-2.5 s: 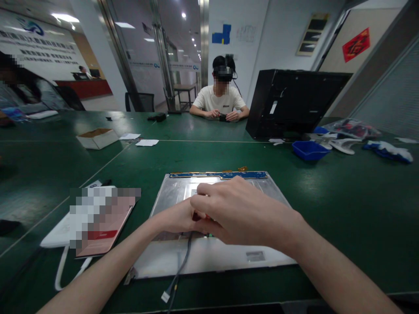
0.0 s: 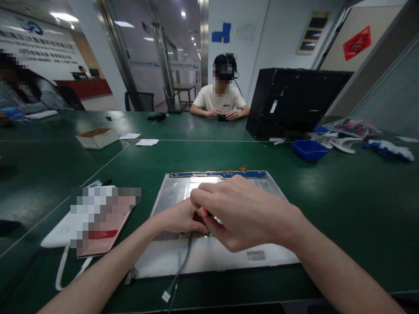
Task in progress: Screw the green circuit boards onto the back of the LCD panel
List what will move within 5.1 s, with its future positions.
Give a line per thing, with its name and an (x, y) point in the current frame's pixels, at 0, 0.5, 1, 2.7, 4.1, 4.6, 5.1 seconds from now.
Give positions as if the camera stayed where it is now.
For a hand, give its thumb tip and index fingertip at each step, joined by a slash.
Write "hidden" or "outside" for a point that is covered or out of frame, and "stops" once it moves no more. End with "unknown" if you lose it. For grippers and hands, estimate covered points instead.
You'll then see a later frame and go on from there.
right hand: (208, 222)/(207, 216) (206, 223)/(208, 217) (202, 220)/(207, 215) (199, 219)/(208, 216) (202, 212)/(205, 212) (199, 217)/(203, 213) (198, 215)/(205, 215)

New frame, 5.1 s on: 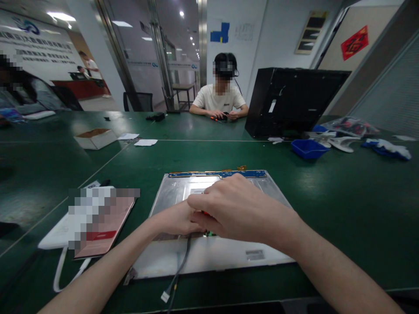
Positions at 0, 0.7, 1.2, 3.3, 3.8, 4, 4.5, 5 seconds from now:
right hand: (196, 215)/(204, 215) (201, 214)/(202, 209) (203, 215)/(205, 214) (203, 215)/(201, 211) (206, 222)/(200, 215) (201, 222)/(203, 215) (201, 218)/(203, 212) (202, 216)/(204, 209)

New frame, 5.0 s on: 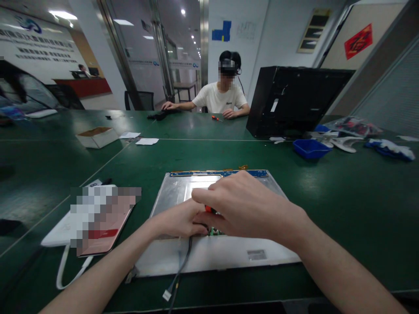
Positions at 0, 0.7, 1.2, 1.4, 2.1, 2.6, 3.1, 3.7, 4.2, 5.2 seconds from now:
orange and black screwdriver: (209, 210) (206, 214) (205, 214) (208, 212) (208, 219) (207, 214) stops
right hand: (204, 215)/(207, 209) (208, 220)/(204, 213) (207, 221)/(203, 212) (205, 217)/(208, 213) (203, 226)/(201, 213) (204, 219)/(202, 207) (199, 223)/(202, 211) (206, 217)/(203, 211) (209, 220)/(203, 215) (206, 216)/(204, 212)

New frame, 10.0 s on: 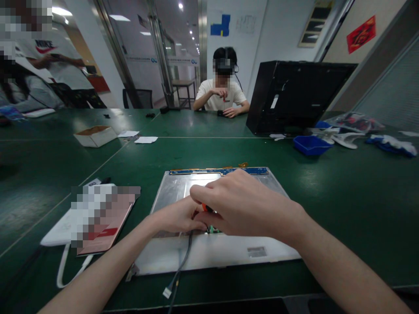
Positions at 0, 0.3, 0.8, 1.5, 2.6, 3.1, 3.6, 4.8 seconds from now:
orange and black screwdriver: (206, 208) (206, 210) (204, 211) (224, 178) (263, 172) (266, 173) (264, 176) (269, 169)
left hand: (204, 226)/(202, 227) (206, 228)/(204, 228) (203, 226)/(203, 227) (203, 217)/(203, 217) (223, 189)/(221, 191) (247, 201)/(248, 200) (251, 203)/(248, 200) (247, 201)/(251, 201)
right hand: (203, 212)/(203, 205) (204, 216)/(203, 208) (204, 216)/(204, 212) (216, 182)/(226, 173) (267, 171)/(266, 169) (269, 174)/(271, 174) (266, 176)/(268, 177) (262, 171)/(262, 161)

